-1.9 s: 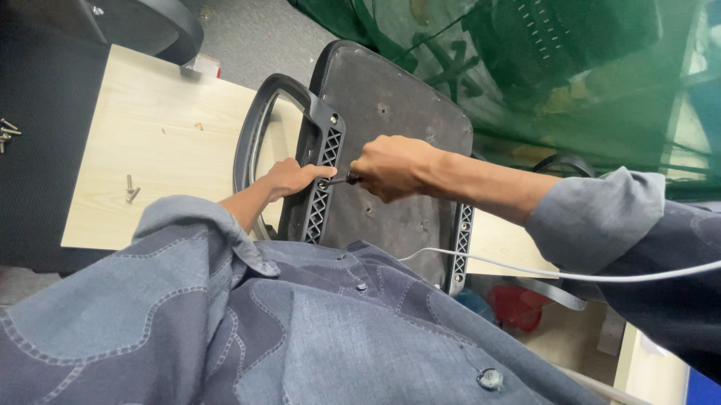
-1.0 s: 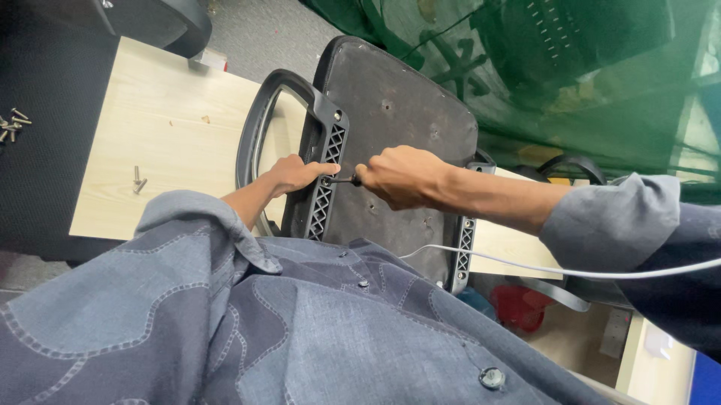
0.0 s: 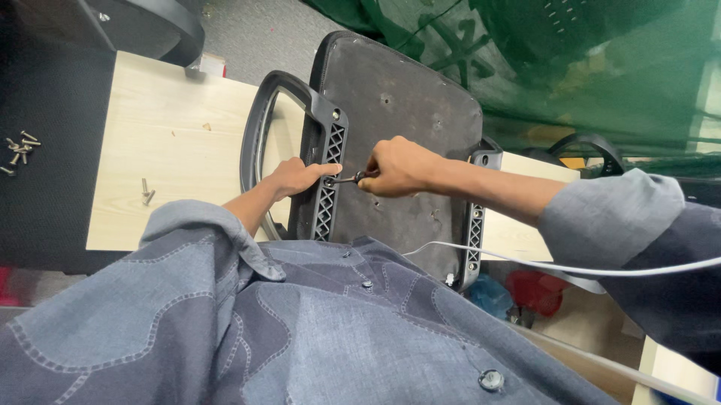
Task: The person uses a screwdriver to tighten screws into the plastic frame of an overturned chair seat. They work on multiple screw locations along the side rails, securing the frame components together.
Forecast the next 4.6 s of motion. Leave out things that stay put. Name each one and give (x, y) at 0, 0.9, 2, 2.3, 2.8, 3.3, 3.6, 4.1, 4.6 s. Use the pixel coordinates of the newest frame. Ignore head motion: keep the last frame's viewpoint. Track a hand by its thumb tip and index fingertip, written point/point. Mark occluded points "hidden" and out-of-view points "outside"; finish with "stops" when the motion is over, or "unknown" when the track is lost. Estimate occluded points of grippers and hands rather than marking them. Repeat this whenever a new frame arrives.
red and black screwdriver: (360, 177) (363, 177) (367, 171) (380, 155) (384, 128) (375, 130) (398, 194) (446, 241) (492, 260)
black chair seat with armrests: (394, 149) (394, 149) (393, 152) (395, 155) (387, 165) (389, 166) (393, 165) (397, 171) (400, 162)
left hand: (337, 171)/(306, 180) (334, 171)/(300, 177) (333, 169)/(302, 177) (345, 139)/(301, 130) (333, 142)/(308, 140) (335, 145)/(318, 144) (339, 145)/(308, 137) (333, 162)/(285, 138) (421, 255)/(426, 240)
right hand: (364, 182)/(378, 178) (373, 191)/(384, 180) (382, 182)/(378, 168) (392, 164)/(393, 147) (396, 134)/(400, 127) (389, 135)/(388, 131) (408, 207)/(413, 196) (451, 246)/(463, 235) (506, 263)/(515, 251)

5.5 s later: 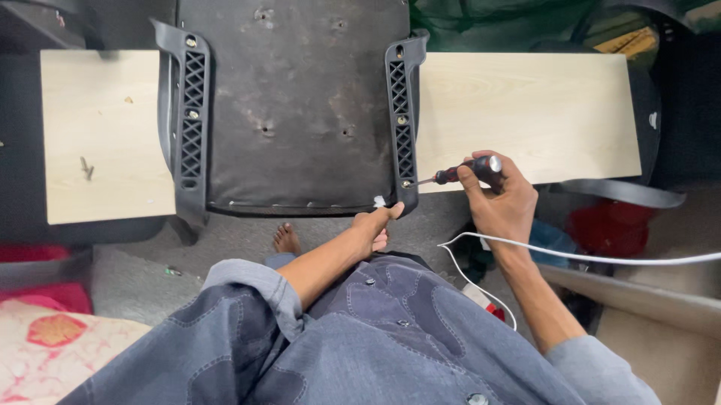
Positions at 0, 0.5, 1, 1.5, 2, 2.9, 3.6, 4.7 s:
red and black screwdriver: (445, 177) (395, 155) (405, 151) (411, 153) (405, 137) (401, 162) (405, 164) (413, 161)
black chair seat with armrests: (302, 81) (258, 91) (270, 91) (275, 90) (285, 84) (286, 87) (285, 91) (295, 90)
left hand: (400, 206)/(387, 222) (372, 185)/(357, 183) (382, 185)/(367, 188) (384, 183)/(369, 186) (383, 184)/(373, 188) (384, 190)/(377, 195) (384, 192)/(375, 198) (382, 199)/(373, 196)
right hand: (460, 168)/(473, 154) (402, 152)/(404, 131) (412, 148)/(415, 129) (418, 148)/(420, 129) (403, 143)/(401, 125) (416, 157)/(402, 159) (424, 159)/(409, 169) (424, 158)/(414, 155)

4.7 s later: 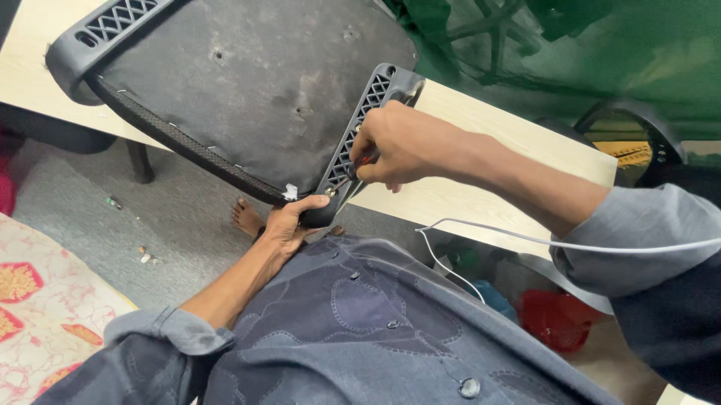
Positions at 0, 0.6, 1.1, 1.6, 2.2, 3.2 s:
red and black screwdriver: (356, 168) (349, 181) (357, 181) (370, 187) (396, 180) (375, 198)
black chair seat with armrests: (276, 47) (279, 51) (278, 54) (273, 63) (278, 74) (274, 83)
left hand: (323, 200)/(319, 195) (327, 200)/(320, 204) (331, 201)/(326, 205) (335, 204)/(331, 208) (343, 209)/(336, 212) (316, 196)/(333, 211)
right hand: (367, 169)/(362, 163) (365, 186)/(365, 186) (378, 186)/(356, 182) (386, 193)/(385, 191) (417, 187)/(413, 175) (353, 176)/(358, 186)

